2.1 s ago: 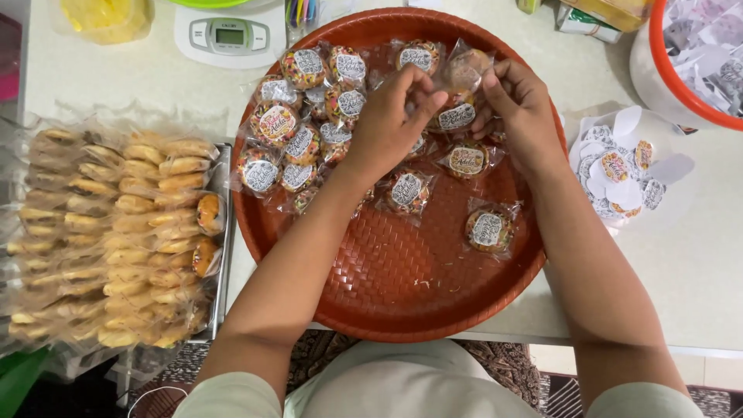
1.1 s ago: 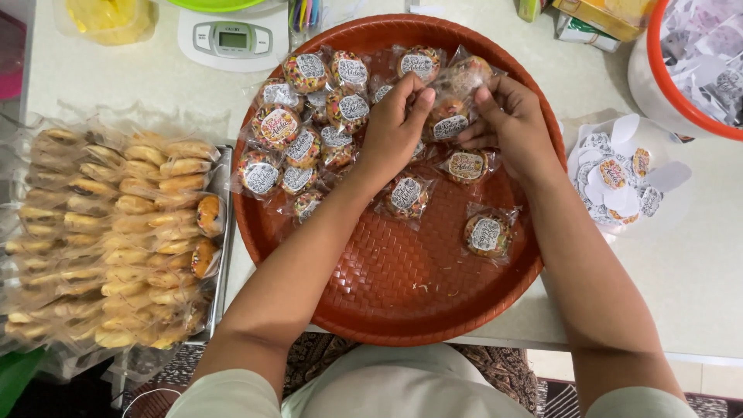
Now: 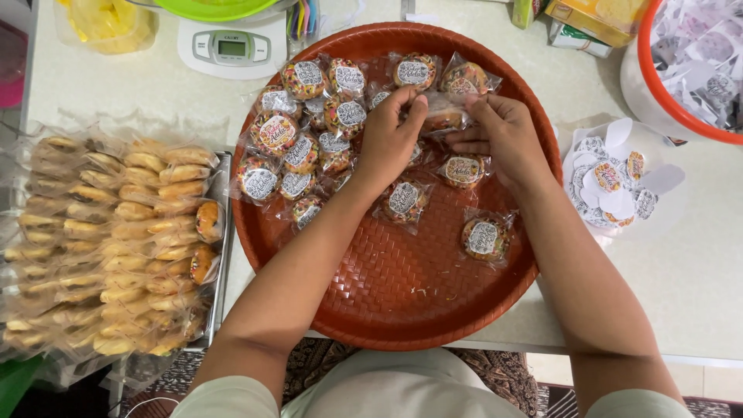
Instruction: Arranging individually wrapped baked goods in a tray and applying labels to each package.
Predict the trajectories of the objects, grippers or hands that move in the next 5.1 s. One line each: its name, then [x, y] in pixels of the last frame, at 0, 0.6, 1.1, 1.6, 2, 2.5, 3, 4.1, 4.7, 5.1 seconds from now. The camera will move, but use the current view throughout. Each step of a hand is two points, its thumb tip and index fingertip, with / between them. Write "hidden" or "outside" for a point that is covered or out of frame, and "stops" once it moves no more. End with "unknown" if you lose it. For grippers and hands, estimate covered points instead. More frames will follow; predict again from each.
wrapped sprinkle donut: [443, 115] [450, 120] [453, 122] [448, 121] [441, 118] [485, 85] [477, 95] [454, 102] [446, 66] [407, 64]
wrapped sprinkle donut: [464, 80] [464, 80] [464, 80] [464, 80] [464, 80] [464, 80] [464, 80] [464, 80] [458, 71] [455, 66]
wrapped sprinkle donut: [414, 72] [414, 72] [414, 72] [414, 72] [414, 72] [414, 73] [420, 62] [407, 40] stops
left hand: [423, 99]/[426, 125] [431, 119]/[418, 148] [422, 131]/[445, 111] [439, 142]/[435, 113] [430, 143]/[420, 121] [414, 122]/[415, 97] [424, 118]/[423, 84] [426, 119]/[431, 85] [429, 113]/[431, 84] [418, 118]/[417, 110]
right hand: [468, 100]/[458, 112] [469, 111]/[464, 117] [471, 115]/[468, 124] [470, 109]/[473, 109] [436, 141]/[429, 106] [475, 89]/[499, 85] [466, 98]/[490, 92] [448, 115]/[458, 96] [451, 85]/[466, 63] [422, 76]/[435, 58]

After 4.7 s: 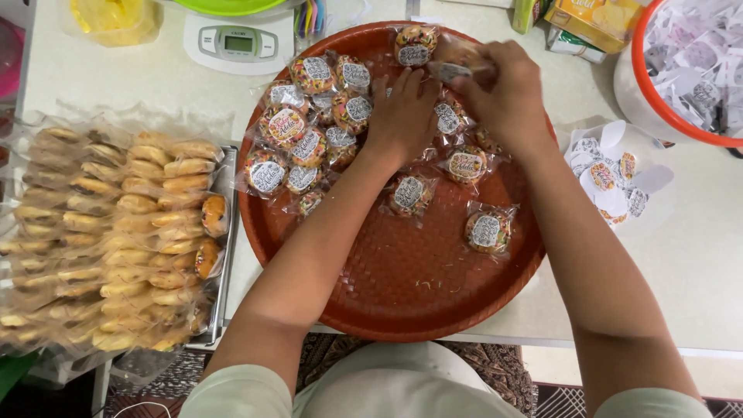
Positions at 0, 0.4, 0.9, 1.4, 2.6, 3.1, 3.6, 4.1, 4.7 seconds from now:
wrapped sprinkle donut: [455, 64] [415, 62] [412, 62] [417, 60] stops
wrapped sprinkle donut: [472, 67] [466, 64] [460, 60] [467, 55] stops
wrapped sprinkle donut: [448, 117] [448, 117] [448, 117] [448, 117] [459, 78] [461, 82] [461, 75] [461, 75] [470, 70]
left hand: [434, 111]/[437, 83] [424, 115]/[423, 108] [428, 110]/[430, 77] [431, 106]/[422, 85] [404, 115]/[418, 79] [400, 83]/[406, 37] [388, 65]/[432, 23] [352, 68]/[336, 30] [352, 76]/[334, 62]
right hand: [458, 83]/[473, 62] [428, 75]/[443, 57] [462, 79]/[476, 39] [456, 65]/[482, 29] [463, 83]/[489, 67] [457, 96]/[491, 39] [456, 90]/[480, 44] [441, 91]/[483, 32] [458, 40]/outside

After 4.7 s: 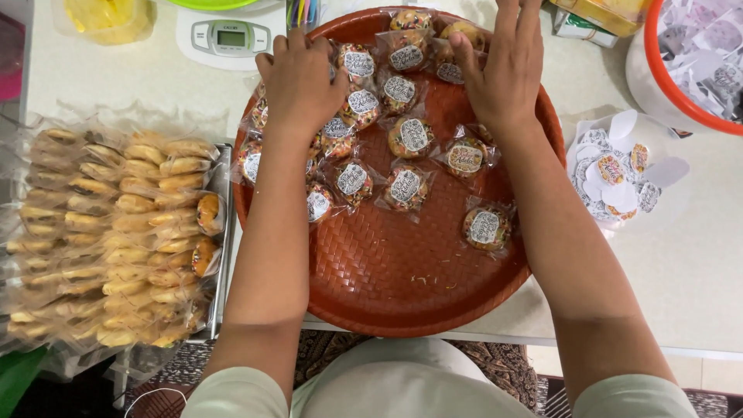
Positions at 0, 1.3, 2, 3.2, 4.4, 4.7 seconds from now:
wrapped sprinkle donut: hidden [361, 56] [360, 43] [359, 34] stops
wrapped sprinkle donut: [360, 107] [360, 107] [360, 107] [348, 135] [351, 181] [351, 181]
left hand: [344, 69]/[326, 54] [364, 74]/[345, 53] [356, 48]/[341, 34] [363, 109]/[330, 80] [361, 87]/[343, 59] [352, 71]/[338, 35]
right hand: [452, 28]/outside [428, 64]/[427, 47] [413, 90]/[409, 75] [401, 113]/[410, 75] [418, 85]/[408, 61] [404, 98]/[400, 66]

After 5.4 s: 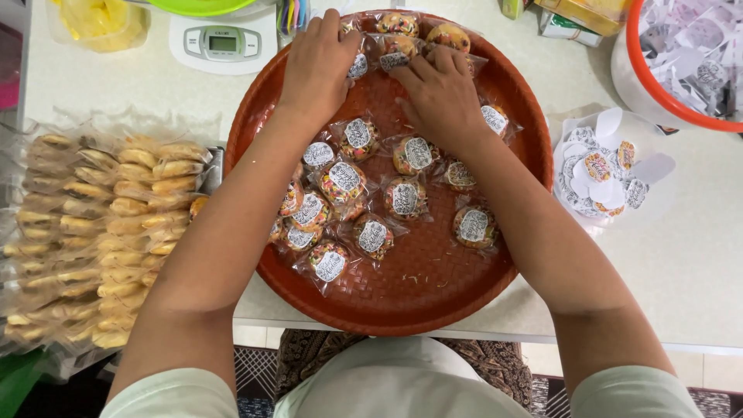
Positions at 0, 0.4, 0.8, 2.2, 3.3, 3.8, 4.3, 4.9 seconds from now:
wrapped sprinkle donut: [414, 154] [414, 154] [414, 155] [396, 72] stops
wrapped sprinkle donut: [359, 137] [359, 137] [356, 131] [355, 85] [359, 87] stops
left hand: [334, 72]/[345, 46] [351, 90]/[342, 52] [363, 163]/[355, 119] [354, 92]/[355, 58] [336, 97]/[360, 44] [347, 97]/[359, 43] [360, 99]/[357, 43] [364, 107]/[352, 39]
right hand: [398, 100]/[397, 71] [433, 81]/[446, 67] [400, 159]/[408, 131] [396, 84]/[411, 40] [401, 80]/[409, 49] [403, 75]/[412, 54] [410, 65]/[412, 53] [455, 36]/[468, 45]

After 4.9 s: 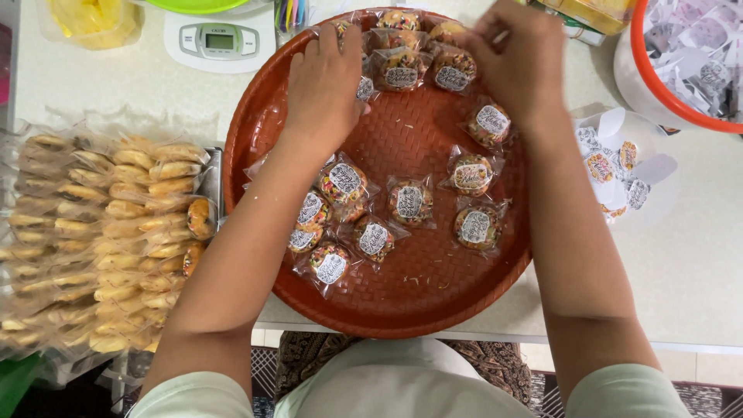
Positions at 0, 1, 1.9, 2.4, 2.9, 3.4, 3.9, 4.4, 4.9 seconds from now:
wrapped sprinkle donut: [471, 175] [471, 175] [471, 175] [467, 175] [501, 95] [496, 79] stops
wrapped sprinkle donut: [476, 228] [476, 228] [476, 228] [476, 228] [476, 228] [476, 228] [472, 232] [500, 102] [492, 101]
wrapped sprinkle donut: [409, 202] [417, 204] [418, 198] [423, 175] [416, 176] stops
wrapped sprinkle donut: [490, 122] [442, 87] [429, 101] [429, 101] [444, 111] [466, 83] [459, 82] [457, 78] [454, 79]
left hand: [365, 107]/[352, 37] [422, 237]/[423, 178] [418, 229]/[422, 183] [432, 170]/[434, 131] [427, 148]/[435, 140] [437, 98]/[471, 60] [440, 88]/[453, 79] [440, 104]/[458, 78] [430, 104]/[457, 82]
right hand: [458, 35]/[472, 44] [464, 108]/[470, 68] [450, 119]/[489, 82] [458, 184]/[479, 146] [499, 114]/[519, 97] [498, 94]/[527, 67] [484, 254]/[477, 223] [503, 121]/[515, 94] [489, 115]/[518, 87]

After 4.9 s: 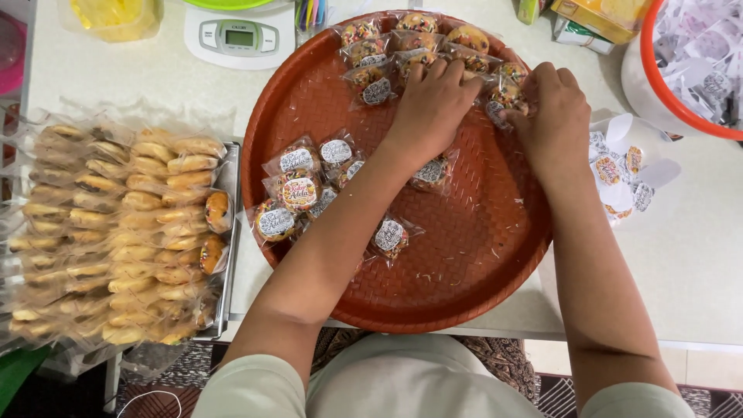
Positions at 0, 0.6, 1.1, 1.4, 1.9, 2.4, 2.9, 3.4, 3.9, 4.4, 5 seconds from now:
wrapped sprinkle donut: [431, 172] [431, 172] [412, 152] [381, 101] [381, 98] [378, 101] [378, 100] [377, 97] [370, 97] stops
wrapped sprinkle donut: [352, 173] [352, 173] [352, 173] [352, 173] [352, 173] [356, 175] [384, 162] [406, 156] [410, 108] [427, 67] [413, 88]
left hand: [445, 106]/[472, 85] [444, 98]/[462, 74] [345, 99]/[360, 95] [340, 101]/[356, 90] [364, 109]/[363, 64] [376, 113]/[361, 90] [375, 114]/[361, 90] [377, 117]/[362, 89] [382, 120]/[358, 82] [375, 116]/[355, 85] [367, 115]/[357, 86]
right hand: [502, 118]/[531, 92] [493, 106]/[520, 96] [419, 172]/[418, 141] [394, 119]/[390, 89] [390, 114]/[388, 79] [353, 184]/[380, 170] [388, 185]/[371, 158] [412, 174]/[379, 135] [407, 115]/[409, 90] [437, 78]/[441, 42] [422, 101]/[415, 74]

